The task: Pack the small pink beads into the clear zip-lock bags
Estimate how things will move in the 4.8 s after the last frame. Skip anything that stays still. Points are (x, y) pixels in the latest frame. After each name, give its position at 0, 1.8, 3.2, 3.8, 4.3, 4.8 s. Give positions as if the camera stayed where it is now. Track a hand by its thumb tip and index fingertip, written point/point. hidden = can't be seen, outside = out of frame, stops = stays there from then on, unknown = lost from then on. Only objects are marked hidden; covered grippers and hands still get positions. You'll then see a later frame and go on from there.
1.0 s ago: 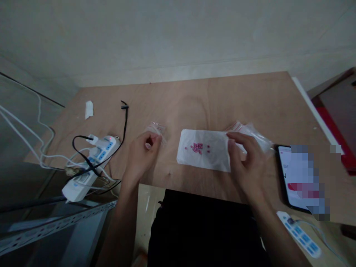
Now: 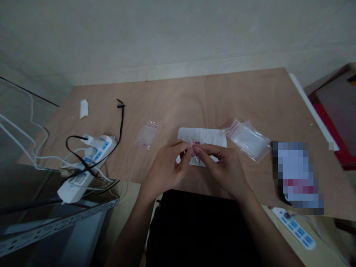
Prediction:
small clear zip-lock bag: (193, 150) (198, 145) hidden hidden hidden hidden
small clear zip-lock bag: (148, 135) (148, 135) (152, 128) (146, 133) (181, 151) (190, 149)
right hand: (193, 150)/(186, 150) (191, 149)/(202, 142) (238, 136)/(259, 122) (244, 140)/(253, 122) (181, 148)/(179, 147) (198, 146)/(197, 151)

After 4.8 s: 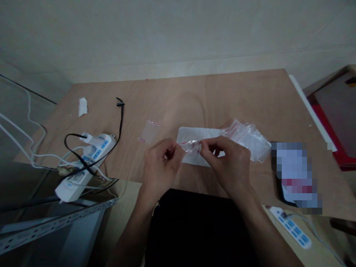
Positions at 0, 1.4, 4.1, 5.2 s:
small clear zip-lock bag: (191, 148) (200, 146) hidden (202, 130)
left hand: (179, 148)/(179, 159) (201, 149)/(195, 146) (194, 134)/(197, 135) (192, 131)/(196, 138)
right hand: (199, 145)/(197, 150) (194, 158)/(196, 132) unknown

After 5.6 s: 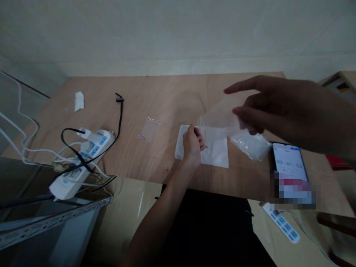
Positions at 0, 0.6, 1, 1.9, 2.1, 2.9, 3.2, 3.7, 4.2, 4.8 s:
small clear zip-lock bag: (150, 129) (150, 129) (150, 129) (150, 129) (150, 129) (156, 124) (155, 125) (193, 139) (201, 141) (208, 144)
left hand: (193, 125)/(198, 134) (208, 131)/(205, 134) (211, 132)/(207, 130) (206, 133)/(212, 123) (206, 133)/(211, 126) (152, 113)/(150, 124) (155, 119)/(152, 125) (196, 136)/(197, 147) (206, 142)/(207, 149) (209, 139)/(210, 147)
right hand: (236, 112)/(225, 96) (246, 133)/(255, 120) (228, 136)/(239, 123) (235, 136)/(241, 122) (235, 136)/(240, 122) (237, 139)/(242, 123) (232, 142)/(232, 132) (197, 141)/(190, 134) (208, 142)/(205, 134) (209, 144)/(201, 140)

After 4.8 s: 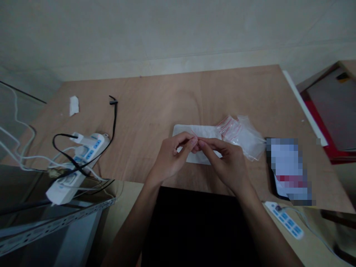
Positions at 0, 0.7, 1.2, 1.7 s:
small clear zip-lock bag: (197, 145) (199, 152) (200, 143) (197, 141)
left hand: (198, 140)/(200, 148) (195, 142)/(194, 155) (187, 126)/(199, 134) (192, 126)/(197, 139)
right hand: (199, 144)/(191, 141) (196, 173)/(196, 133) (194, 151)/(192, 146) (185, 121)/(197, 119)

